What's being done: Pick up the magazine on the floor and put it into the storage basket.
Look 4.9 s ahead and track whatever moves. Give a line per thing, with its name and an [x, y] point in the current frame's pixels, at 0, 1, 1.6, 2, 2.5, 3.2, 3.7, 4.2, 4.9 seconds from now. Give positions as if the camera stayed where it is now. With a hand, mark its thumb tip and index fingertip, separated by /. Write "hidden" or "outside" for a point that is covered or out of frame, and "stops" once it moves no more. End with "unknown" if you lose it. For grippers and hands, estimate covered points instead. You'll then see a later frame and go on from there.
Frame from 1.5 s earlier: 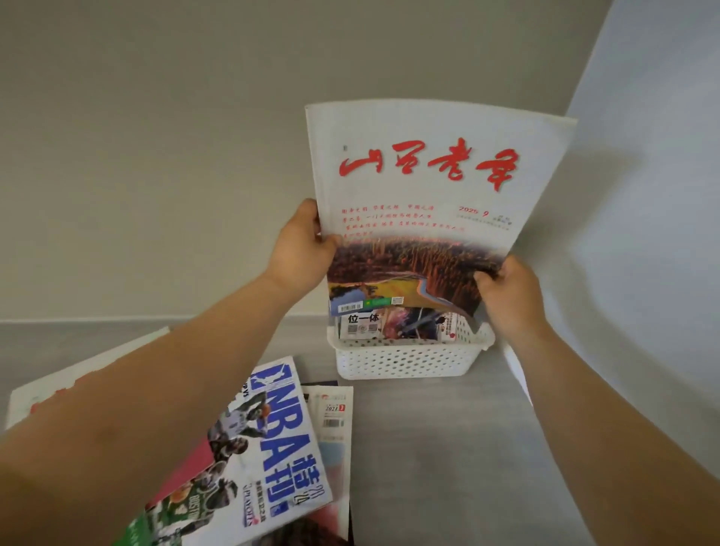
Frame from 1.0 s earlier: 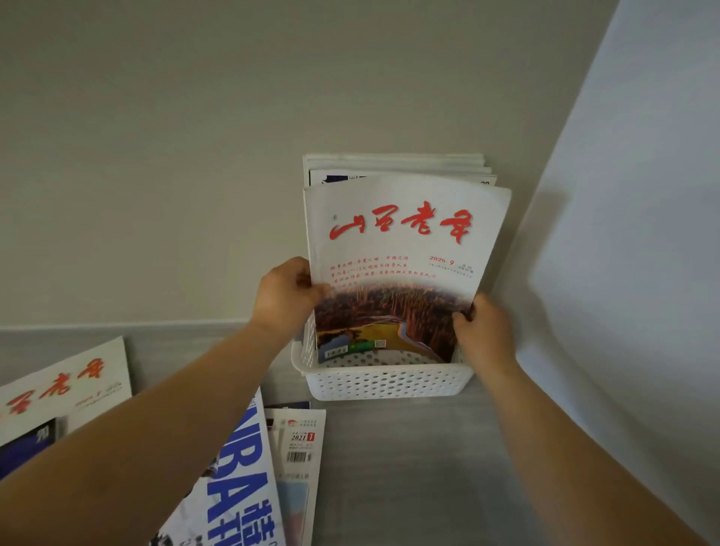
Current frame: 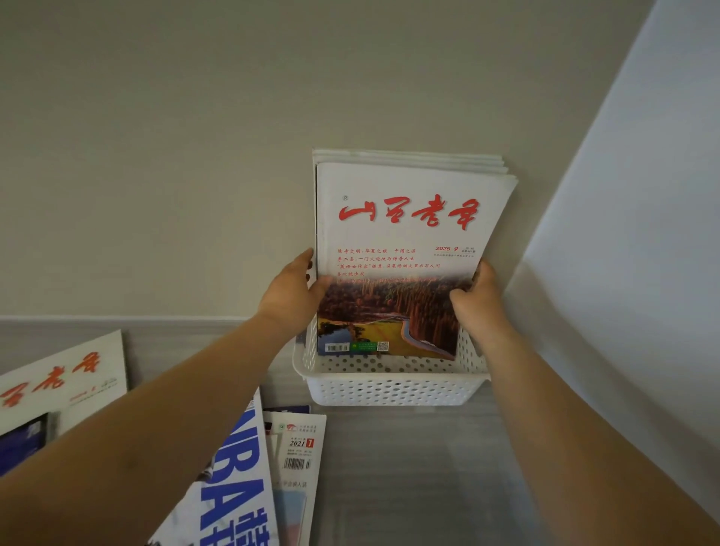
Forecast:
white magazine with autumn forest cover: [402, 262] [458, 239] [458, 239] [458, 239] [458, 239] hidden hidden hidden hidden
dark NBA magazine with green court cover: [21, 442] outside outside outside [191, 294] [409, 263] [399, 272] [394, 268] [408, 267]
left hand: [331, 270]/[318, 246] outside outside outside outside [313, 267]/[311, 236] [328, 270]/[309, 230] [322, 258]/[314, 235] [167, 384]/[184, 369]
right hand: [454, 293]/[456, 255] outside/[61, 532] outside outside/[12, 545] [311, 382]/[301, 364] [470, 303]/[469, 305] [455, 300]/[470, 262] [436, 266]/[451, 242] [403, 350]/[424, 300]

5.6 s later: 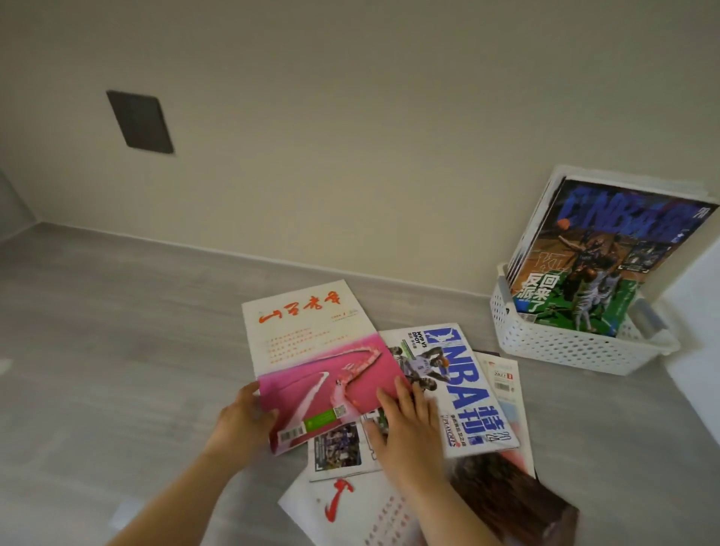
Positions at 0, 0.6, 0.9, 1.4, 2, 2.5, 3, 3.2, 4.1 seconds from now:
white and pink magazine: [324, 362] [328, 346] [368, 296] [536, 210] [607, 251] [584, 269] [581, 264] [583, 264] [593, 263]
white NBA magazine: [419, 388] [419, 388] [419, 388] [419, 388] [419, 388] [419, 388] [419, 388] [419, 388] [381, 401]
left hand: [271, 411]/[262, 388] [279, 374]/[286, 357] [313, 339]/[319, 317] [479, 224]/[476, 197] [566, 248]/[559, 232] [542, 259]/[523, 242] [535, 262]/[520, 237] [534, 263]/[523, 240] [321, 397]/[318, 384]
right hand: [365, 409]/[378, 375] [377, 408]/[379, 382] [424, 355]/[427, 340] [600, 301]/[603, 289] [656, 294]/[652, 282] [640, 290]/[648, 269] [635, 275]/[637, 245] [635, 277]/[637, 247] [465, 422]/[472, 383]

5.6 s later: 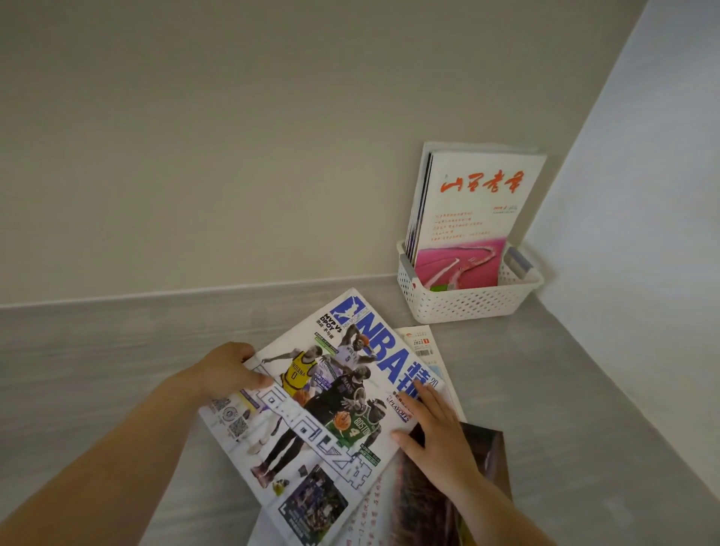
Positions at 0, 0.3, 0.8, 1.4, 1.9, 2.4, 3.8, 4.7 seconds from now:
white NBA magazine: [321, 411] [335, 372] [454, 262] [515, 187] [482, 231] [478, 229] [495, 230] [495, 230]
white magazine with autumn forest cover: [394, 501] [394, 501] [394, 501] [394, 501] hidden hidden [415, 521] [553, 267]
left hand: [271, 380]/[260, 375] [278, 363]/[255, 364] [368, 275]/[373, 258] [452, 192]/[449, 180] [434, 229]/[432, 225] [437, 224]/[425, 211] [292, 525]/[270, 502] [424, 282]/[433, 263]
right hand: [387, 425]/[396, 382] [406, 379]/[416, 355] [494, 302]/[495, 294] [550, 218]/[550, 206] [513, 249]/[509, 238] [498, 227]/[502, 212] [426, 450]/[431, 399] [546, 280]/[555, 277]

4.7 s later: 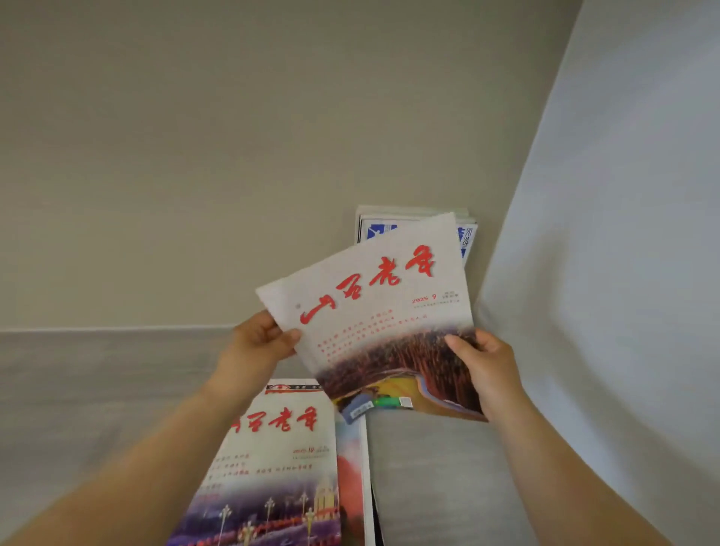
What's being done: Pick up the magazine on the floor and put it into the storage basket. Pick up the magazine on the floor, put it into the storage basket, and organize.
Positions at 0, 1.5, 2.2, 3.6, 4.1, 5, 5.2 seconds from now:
white magazine with autumn forest cover: [382, 326] [424, 259] [392, 278] [392, 278] [392, 278] hidden hidden
white magazine with purple night scene: [270, 473] [270, 473] [269, 483] [306, 357] [419, 235] [412, 282] [412, 281]
left hand: [297, 333]/[308, 315] [364, 278]/[361, 257] [235, 411]/[231, 393] [223, 342]/[221, 339] [348, 244]/[347, 232] [366, 285]/[350, 266] [364, 288]/[343, 269]
right hand: [442, 339]/[443, 336] [434, 293]/[444, 275] [398, 385]/[410, 350] [352, 413]/[348, 399] [462, 269]/[458, 262] [444, 306]/[460, 287] [445, 303]/[465, 286]

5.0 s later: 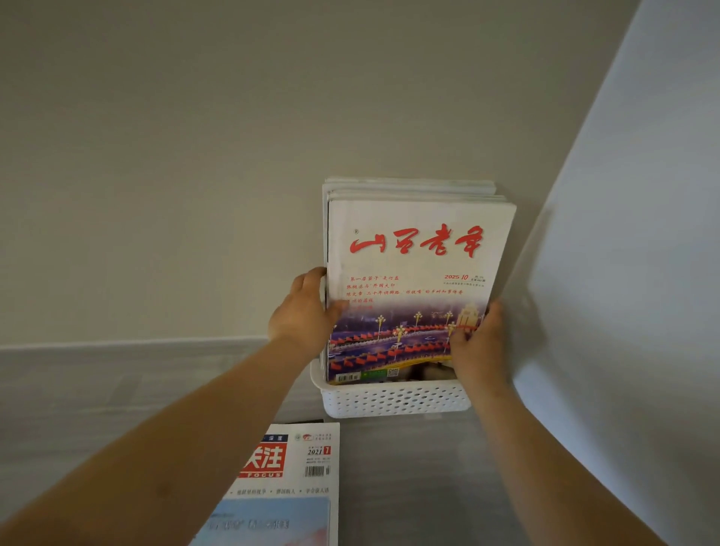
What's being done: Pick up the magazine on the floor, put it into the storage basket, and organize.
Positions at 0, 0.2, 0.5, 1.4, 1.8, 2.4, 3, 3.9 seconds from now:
Special Focus magazine with red sunset cover: [281, 507] [281, 507] [281, 507] [286, 527] [274, 485] [408, 242] [400, 310] [399, 308]
left hand: [343, 296]/[323, 266] [341, 300]/[313, 271] [255, 402]/[233, 367] outside outside [302, 257]/[302, 249] [340, 310]/[337, 310] [318, 324]/[303, 339]
right hand: [457, 324]/[480, 295] [458, 319]/[487, 294] [436, 395]/[463, 351] outside outside [483, 316]/[475, 287] [449, 347]/[440, 332] [438, 342]/[452, 312]

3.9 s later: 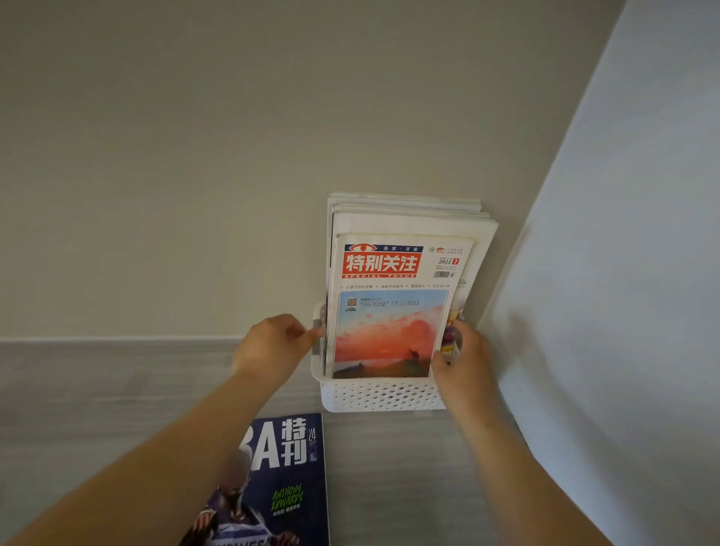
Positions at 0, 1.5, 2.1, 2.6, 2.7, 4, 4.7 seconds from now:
Special Focus magazine with red sunset cover: [394, 312] [394, 363] [394, 363] hidden hidden hidden hidden
navy NBA magazine with Wolves player: [253, 501] [291, 424] [416, 248] [393, 306] [386, 308] [389, 317] [386, 317]
left hand: [320, 323]/[306, 336] [132, 478]/[122, 457] [338, 249]/[334, 222] [347, 298]/[342, 280] [343, 300]/[330, 282] [360, 276]/[349, 254] [340, 343]/[336, 341]
right hand: [428, 342]/[441, 316] [325, 528]/[319, 505] [487, 298]/[492, 287] [458, 334]/[453, 315] [455, 334]/[449, 311] [462, 251]/[459, 247] [442, 331]/[445, 333]

